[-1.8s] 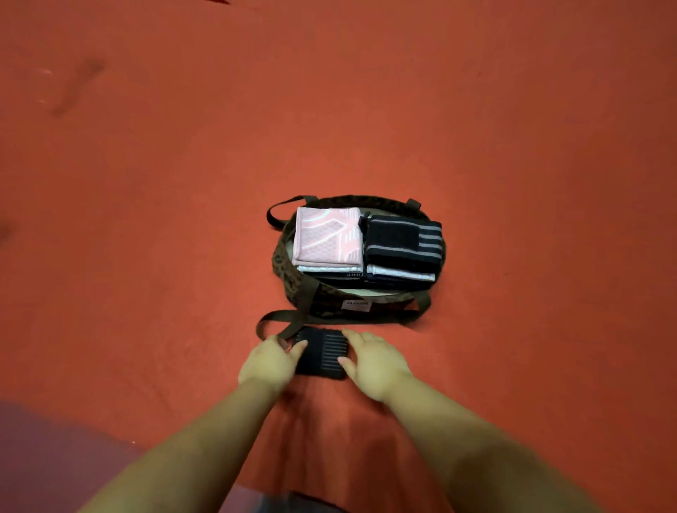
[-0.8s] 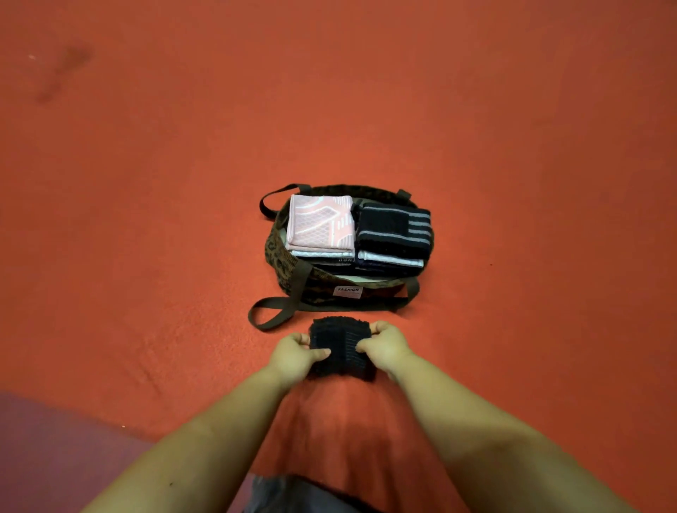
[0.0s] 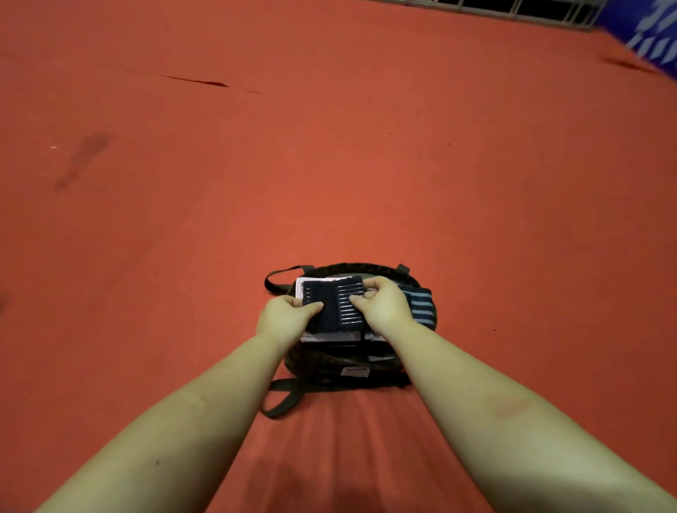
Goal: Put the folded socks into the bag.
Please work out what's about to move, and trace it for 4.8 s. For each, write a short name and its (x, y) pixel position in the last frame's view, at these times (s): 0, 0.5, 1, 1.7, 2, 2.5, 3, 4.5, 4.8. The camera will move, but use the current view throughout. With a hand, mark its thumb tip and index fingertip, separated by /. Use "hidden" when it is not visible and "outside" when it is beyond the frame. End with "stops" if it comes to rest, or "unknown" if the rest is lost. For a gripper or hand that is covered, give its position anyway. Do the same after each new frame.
left hand: (320, 303)/(312, 312) (309, 301)/(298, 301) (323, 323)/(312, 322) (411, 305)/(410, 280) (409, 308)/(407, 282) (404, 308)/(403, 283) (404, 308)/(403, 289) (277, 299)/(274, 304) (298, 321)/(283, 321)
right hand: (352, 293)/(358, 283) (340, 300)/(351, 277) (333, 320)/(333, 294) (417, 277)/(422, 278) (413, 281)/(415, 283) (437, 268)/(437, 270) (442, 286)/(441, 288) (337, 313)/(336, 300) (436, 339)/(453, 328)

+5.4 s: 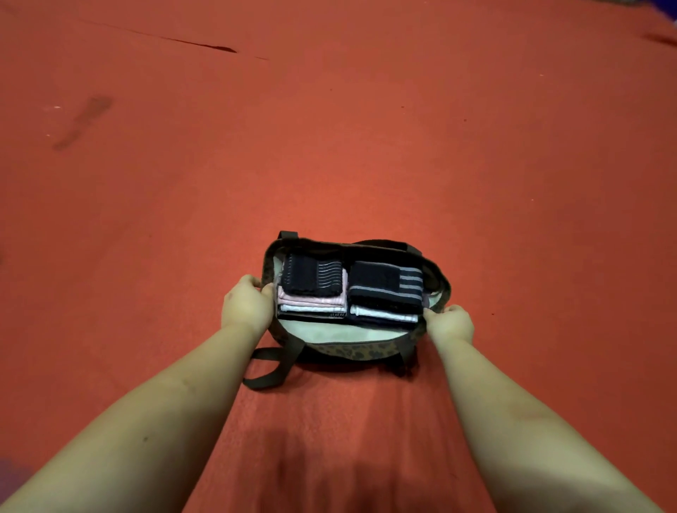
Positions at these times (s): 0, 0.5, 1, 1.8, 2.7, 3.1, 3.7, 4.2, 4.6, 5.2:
leopard-print tote bag: (353, 307) (350, 296) (352, 311) (353, 323) (349, 317) (351, 309) (356, 327) (365, 358) (353, 339) (350, 332)
left hand: (269, 280)/(264, 285) (241, 242)/(240, 250) (234, 232)/(232, 241) (246, 271)/(228, 274) (279, 244)/(267, 246) (309, 230)/(288, 241) (292, 205)/(289, 197) (286, 424)/(278, 427) (268, 460)/(282, 432) (285, 328)/(280, 338)
right hand: (426, 309)/(436, 316) (465, 275)/(473, 280) (484, 267)/(491, 272) (456, 304)/(471, 302) (423, 259)/(446, 252) (404, 238)/(419, 251) (421, 205)/(428, 206) (423, 438)/(436, 442) (429, 452)/(416, 435) (417, 339)/(426, 346)

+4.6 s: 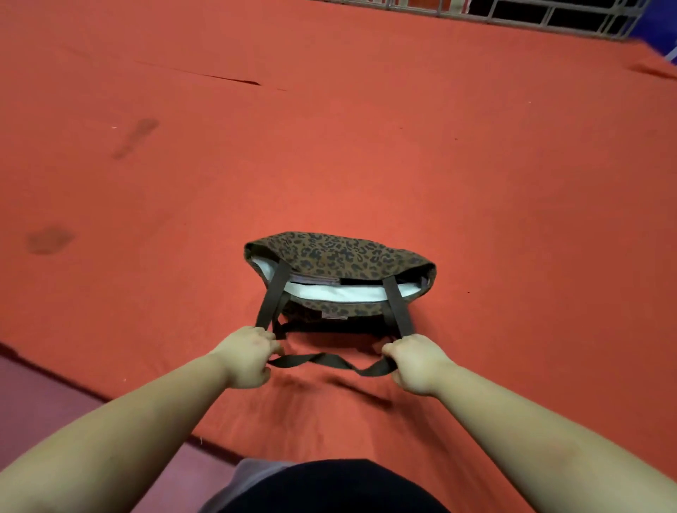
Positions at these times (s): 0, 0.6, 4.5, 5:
leopard-print tote bag: (338, 282) (337, 280) (527, 302) outside
left hand: (272, 364)/(283, 352) (288, 274)/(284, 284) (468, 216)/(494, 201) (676, 343)/outside
right hand: (393, 365)/(385, 357) (388, 285)/(396, 294) (674, 282)/(673, 300) outside

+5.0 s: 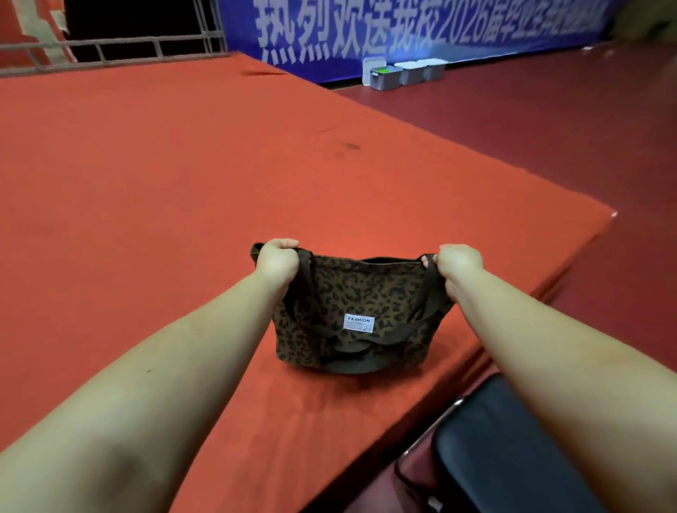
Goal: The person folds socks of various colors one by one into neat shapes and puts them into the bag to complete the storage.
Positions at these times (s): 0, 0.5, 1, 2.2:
leopard-print tote bag: (358, 312) (587, 369) (651, 435) (583, 473)
left hand: (288, 260)/(299, 243) (518, 303)/(533, 293) (580, 356)/(595, 349) (524, 454)/(525, 446)
right hand: (429, 249)/(435, 264) outside outside outside

